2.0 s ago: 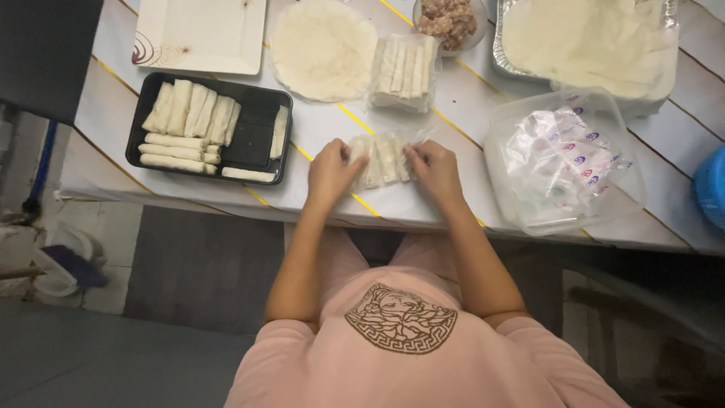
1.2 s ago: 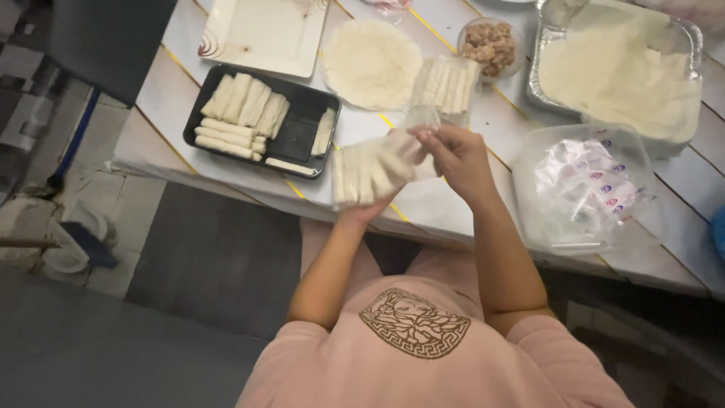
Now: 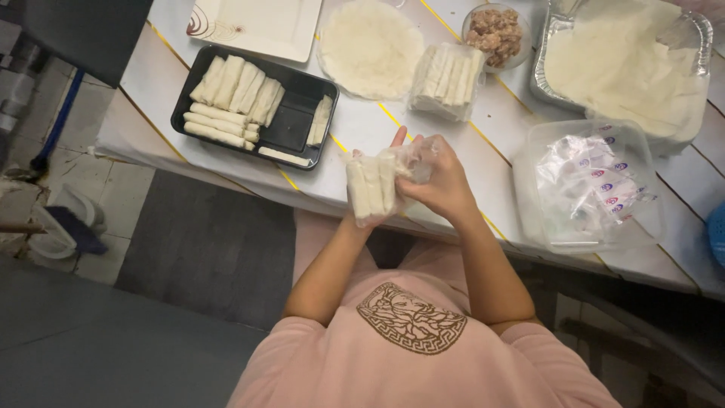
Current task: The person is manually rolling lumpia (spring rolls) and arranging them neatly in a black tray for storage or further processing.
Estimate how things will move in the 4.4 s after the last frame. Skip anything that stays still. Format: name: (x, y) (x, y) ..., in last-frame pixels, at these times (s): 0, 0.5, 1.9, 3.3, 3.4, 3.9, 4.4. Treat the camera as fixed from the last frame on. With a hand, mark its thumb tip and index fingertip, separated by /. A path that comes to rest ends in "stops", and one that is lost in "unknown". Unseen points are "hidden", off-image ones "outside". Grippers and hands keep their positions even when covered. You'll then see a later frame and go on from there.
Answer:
clear plastic bag of lumpia rolls: (381, 182) (392, 167) (409, 171) stops
left hand: (352, 148)/(388, 131) (349, 144)/(391, 136) (385, 168)/(364, 138) (388, 173)/(379, 143) (388, 173)/(377, 143) (394, 178)/(383, 141) (399, 199)/(387, 148)
right hand: (392, 180)/(410, 165) (404, 165)/(417, 157) (432, 161)/(440, 149) (436, 151)/(426, 132) (435, 149)/(424, 130) (473, 150)/(477, 132) (434, 170)/(443, 161)

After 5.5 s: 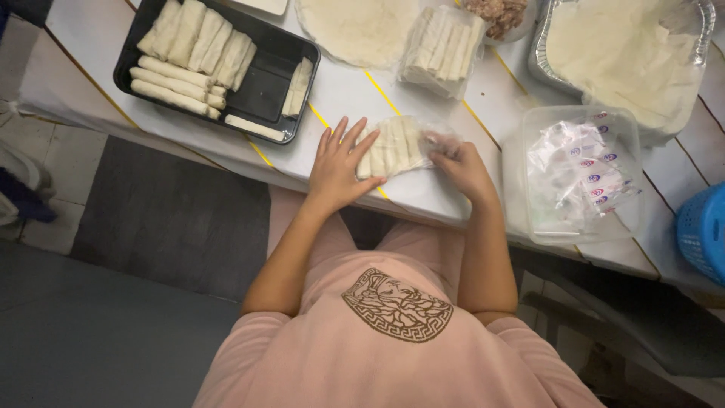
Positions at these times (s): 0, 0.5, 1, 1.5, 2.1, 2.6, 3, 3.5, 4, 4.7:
clear plastic bag of lumpia rolls: (397, 147) (375, 165) (368, 162) (366, 161) (392, 151) (420, 150) (416, 153) (417, 155) (415, 158) (410, 158)
single lumpia roll: (297, 87) (291, 95) (286, 103) (284, 95) (473, 63) (505, 114) (498, 119) (463, 125) (442, 149) hidden
left hand: (384, 184)/(378, 132) (386, 173)/(367, 134) (383, 177)/(364, 133) (383, 177)/(364, 126) (359, 138)/(349, 103) (477, 116)/(474, 107) (453, 110)/(469, 92) (454, 112)/(463, 104) (447, 107)/(470, 100) (451, 112)/(487, 100)
right hand: (427, 152)/(425, 141) (312, 108)/(281, 103) (311, 105)/(293, 101) (299, 92)/(282, 82) (452, 77)/(475, 46) (496, 124)/(546, 101) (490, 131)/(526, 103) (453, 144)/(484, 114) (449, 158)/(451, 131) (443, 161)/(447, 155)

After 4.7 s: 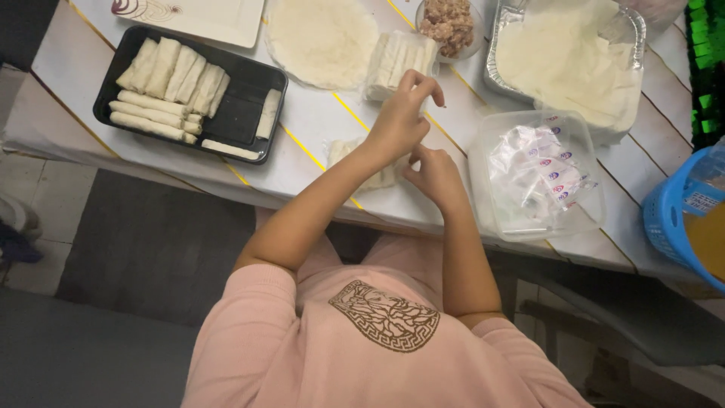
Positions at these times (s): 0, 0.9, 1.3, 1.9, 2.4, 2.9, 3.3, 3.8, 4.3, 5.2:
clear plastic bag of lumpia rolls: (376, 167) (357, 163) (363, 162) (380, 162) (378, 161) (384, 160) (384, 158) (381, 160) (373, 162) (370, 163)
left hand: (406, 121)/(436, 107) (414, 166)/(407, 161) (418, 168)/(411, 165) (369, 185)/(362, 150) (374, 190)/(381, 163) (376, 190)/(380, 161) (375, 190)/(380, 160) (375, 190)/(380, 160) (403, 191)/(411, 164) (400, 185)/(404, 170)
right hand: (408, 168)/(412, 162) (407, 160)/(412, 153) (415, 165)/(416, 159) (409, 160)/(414, 153) (410, 157)/(417, 156) (440, 149)/(436, 144) (436, 162)/(436, 148) (412, 168)/(415, 163) (420, 162)/(416, 166) (410, 161)/(419, 157)

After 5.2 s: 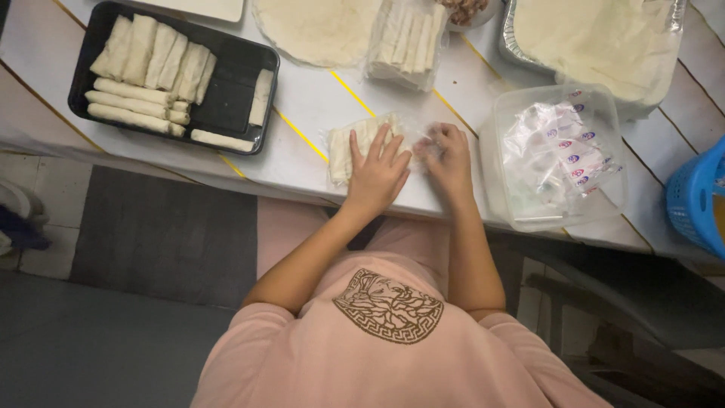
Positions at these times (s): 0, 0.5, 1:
left hand: (405, 172)/(408, 156) (401, 165)/(402, 161) (391, 174)/(394, 150)
right hand: (415, 145)/(425, 140) (437, 133)/(441, 134) (422, 137)/(422, 130)

